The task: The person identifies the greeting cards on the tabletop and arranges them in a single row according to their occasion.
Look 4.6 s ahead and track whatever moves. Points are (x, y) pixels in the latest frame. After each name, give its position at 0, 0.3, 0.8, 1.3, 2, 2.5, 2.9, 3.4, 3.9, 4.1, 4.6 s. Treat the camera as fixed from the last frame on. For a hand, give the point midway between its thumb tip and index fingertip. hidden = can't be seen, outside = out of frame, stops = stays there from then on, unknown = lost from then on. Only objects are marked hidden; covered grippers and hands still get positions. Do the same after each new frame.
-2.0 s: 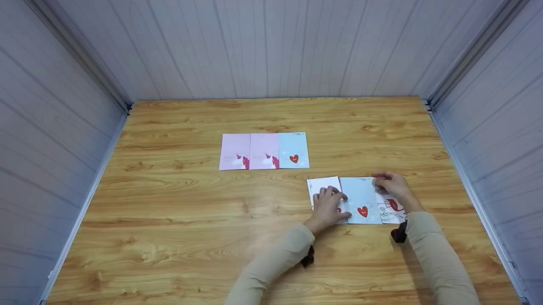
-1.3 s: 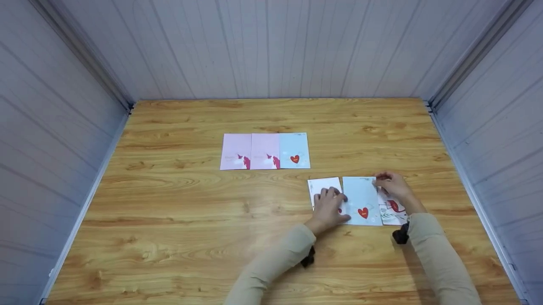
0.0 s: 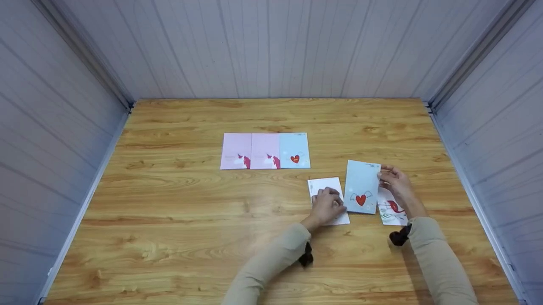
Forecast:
light blue heart greeting card: (362, 187) (358, 181) (349, 171) (344, 160) (331, 151) (326, 152) stops
left hand: (342, 206) (340, 202) (333, 191) (326, 177) (316, 166) (311, 165) (309, 163) (309, 163) (309, 165) (310, 170) (312, 182)
right hand: (376, 169) (369, 173) (361, 178) (355, 169) (343, 160) (340, 160) (337, 159) (337, 159) (338, 160) (338, 164) (341, 176)

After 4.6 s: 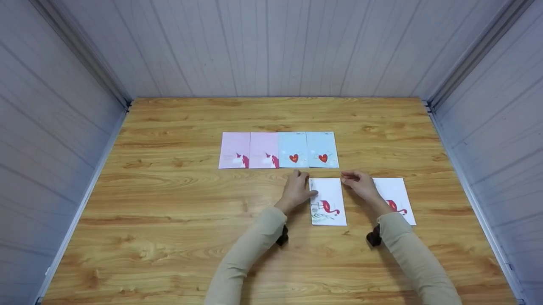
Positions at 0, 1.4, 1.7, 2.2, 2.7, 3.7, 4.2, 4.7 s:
white flamingo greeting card: (327, 202) (327, 200) (328, 199) (334, 190) (339, 181) (347, 165) (356, 153) (354, 150)
left hand: (311, 182) (312, 189) (310, 197) (314, 204) (318, 200) (330, 182) (338, 169) (338, 166)
right hand: (340, 175) (341, 180) (341, 177) (349, 170) (355, 165) (359, 174) (366, 165) (367, 162)

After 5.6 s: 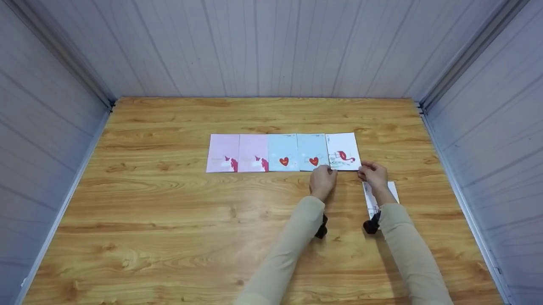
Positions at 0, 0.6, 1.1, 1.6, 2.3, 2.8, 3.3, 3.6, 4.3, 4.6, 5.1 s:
white flamingo greeting card: (383, 204) (383, 204) (383, 204) (383, 204) (383, 204) (383, 204) (384, 206) (385, 205) (387, 203) (388, 195) (382, 181)
left hand: (330, 172) (329, 173) (328, 175) (338, 183) (363, 212) (371, 218) (371, 219) (372, 219) (366, 220) (365, 213) (363, 201)
right hand: (358, 164) (358, 164) (358, 164) (373, 166) (392, 177) (394, 182) (392, 182) (394, 183) (400, 183) (400, 178) (395, 181)

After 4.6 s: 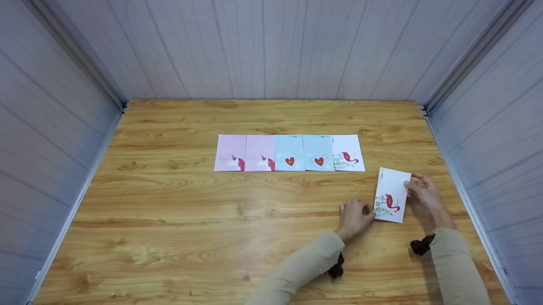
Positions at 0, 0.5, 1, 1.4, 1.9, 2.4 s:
white flamingo greeting card: (392, 195) (387, 181) (384, 175) (387, 170) (383, 161) (380, 154)
left hand: (370, 212) (368, 200) (367, 190) (369, 186) (367, 177) (366, 168)
right hand: (404, 178) (399, 180) (398, 183) (400, 180) (397, 174) (395, 166)

